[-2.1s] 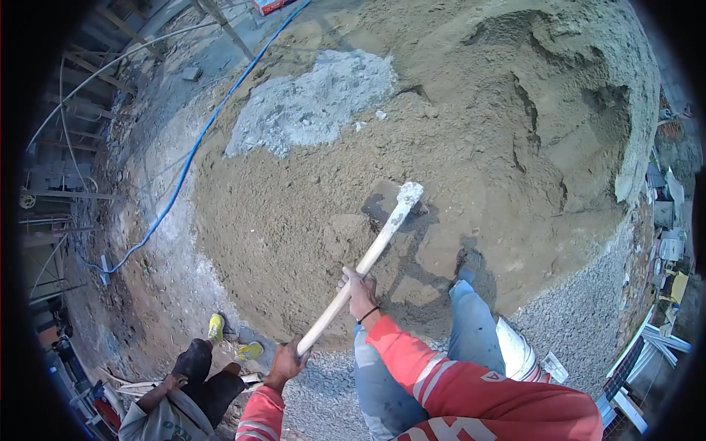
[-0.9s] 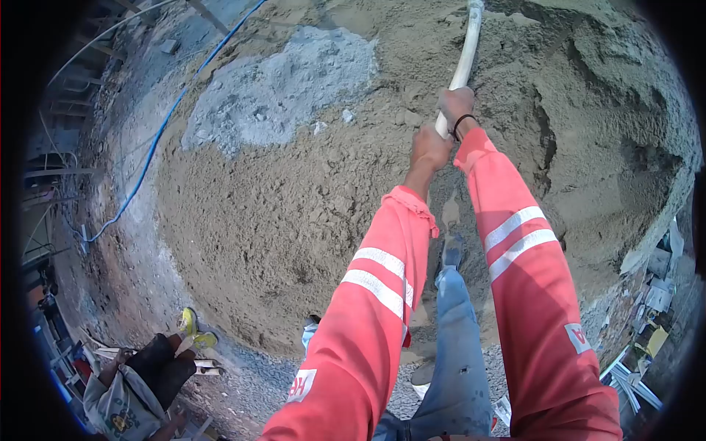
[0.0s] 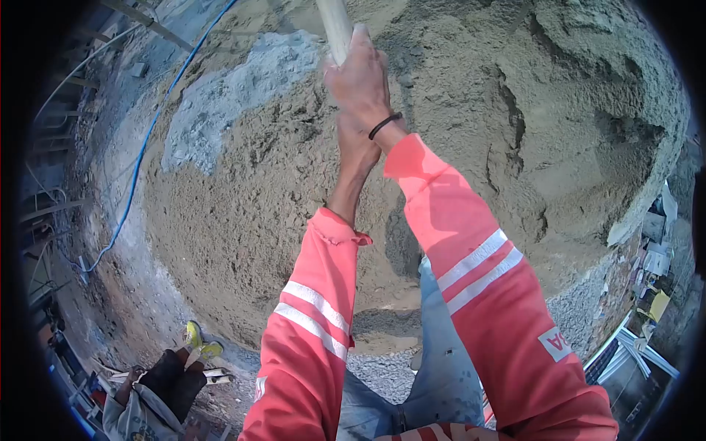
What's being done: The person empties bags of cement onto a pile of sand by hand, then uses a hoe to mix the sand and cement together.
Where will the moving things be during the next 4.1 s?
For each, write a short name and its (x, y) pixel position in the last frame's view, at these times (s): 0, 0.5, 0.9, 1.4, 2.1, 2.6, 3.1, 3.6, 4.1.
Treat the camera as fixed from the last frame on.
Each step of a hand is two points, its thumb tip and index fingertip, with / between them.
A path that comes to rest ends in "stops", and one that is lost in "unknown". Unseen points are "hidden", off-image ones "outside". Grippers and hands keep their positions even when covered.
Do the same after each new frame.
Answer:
long wooden-handled hoe: (333, 20) (428, 88) (317, 128) (271, 113) (389, 54) (261, 108) (379, 46) (341, 63) (247, 176)
left hand: (394, 116)/(370, 103) (427, 156)/(423, 161) (299, 195)/(299, 198) (293, 233)/(285, 218) (386, 116)/(375, 114) (266, 186)/(259, 185) (394, 53)/(390, 55) (348, 119)/(347, 123) (269, 280)/(265, 255)
right hand: (328, 61)/(349, 44) (414, 115)/(421, 117) (299, 141)/(312, 141) (256, 180)/(273, 166) (377, 79)/(377, 82) (251, 142)/(256, 145) (346, 24)/(362, 15) (331, 86)/(341, 87) (257, 241)/(269, 226)

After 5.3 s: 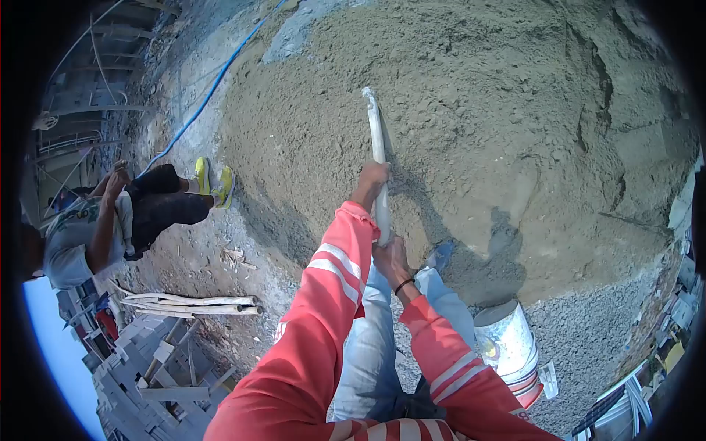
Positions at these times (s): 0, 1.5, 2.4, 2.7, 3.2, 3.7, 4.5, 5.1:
long wooden-handled hoe: (378, 149) (299, 157) (313, 147) (300, 182) (250, 148) (266, 202) (312, 251) (309, 273)
short wooden-handled hoe: hidden hidden hidden hidden hidden hidden (297, 412) (335, 421)
left hand: (387, 162)/(384, 166) (306, 188)/(301, 185) (324, 159)/(323, 157) (307, 197)/(304, 196) (253, 174)/(250, 168) (276, 218)/(270, 216) (282, 306)/(282, 302) (351, 405)/(344, 405)
right hand: (372, 241)/(378, 237) (286, 267)/(295, 259) (288, 235)/(294, 226) (258, 258)/(259, 255) (248, 250)/(254, 238) (243, 284)/(247, 283) (348, 305)/(352, 302) (342, 292)/(339, 293)

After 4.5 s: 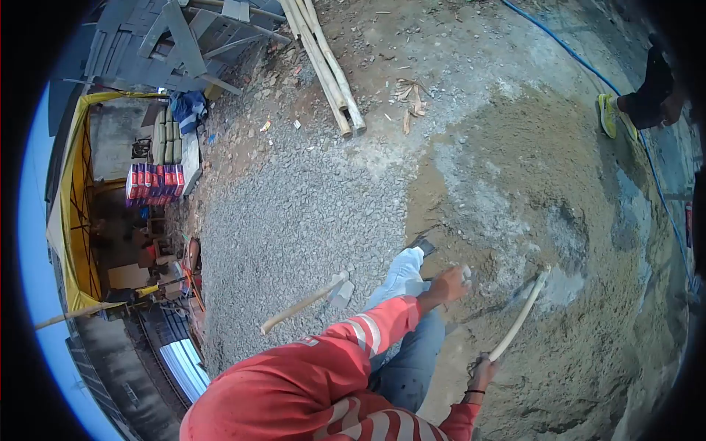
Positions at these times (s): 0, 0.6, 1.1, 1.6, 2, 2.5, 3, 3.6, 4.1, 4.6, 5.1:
long wooden-handled hoe: (523, 313) (501, 306) (521, 309) (529, 307) (530, 305) (540, 274) (545, 257) (556, 236) (579, 200) (563, 200) (579, 237)
short wooden-handled hoe: (309, 300) (277, 300) (312, 265) (481, 122) (601, 86) (605, 90) (625, 267) stops
left hand: (469, 283)/(465, 273) (299, 304)/(291, 293) (295, 295)/(288, 291) (457, 144)/(450, 148) (613, 91)/(610, 92) (625, 81)/(620, 82) (544, 263)/(537, 253) (543, 232)/(547, 226) (569, 188)/(576, 188) (548, 190)/(553, 187) (563, 236)/(568, 232)
right hand: (484, 348)/(486, 351) (494, 343)/(496, 345) (493, 344)/(492, 345) (483, 338)/(491, 341) (484, 335)/(494, 340) (497, 283)/(498, 291) (482, 200)/(482, 209) (538, 178)/(537, 181) (548, 108)/(547, 116) (541, 131)/(540, 130) (509, 163)/(512, 169)

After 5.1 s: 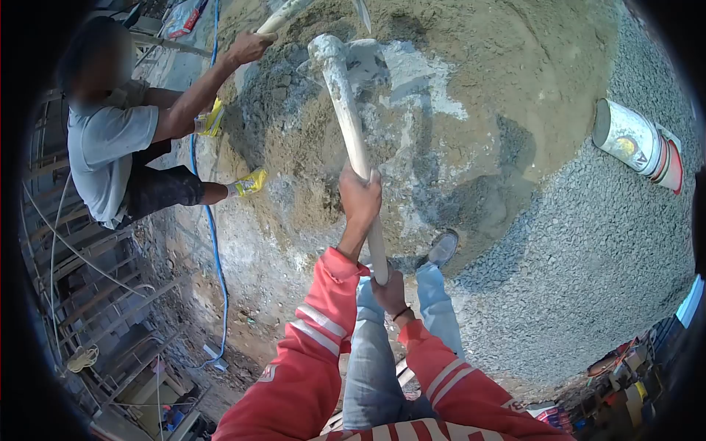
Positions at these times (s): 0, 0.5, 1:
long wooden-handled hoe: (353, 138) (416, 180) (405, 200)
left hand: (378, 171)/(366, 164) (428, 200)/(418, 201) (418, 220)/(413, 221)
right hand: (372, 278)/(374, 268) (423, 290)/(425, 282) (411, 305)/(411, 296)

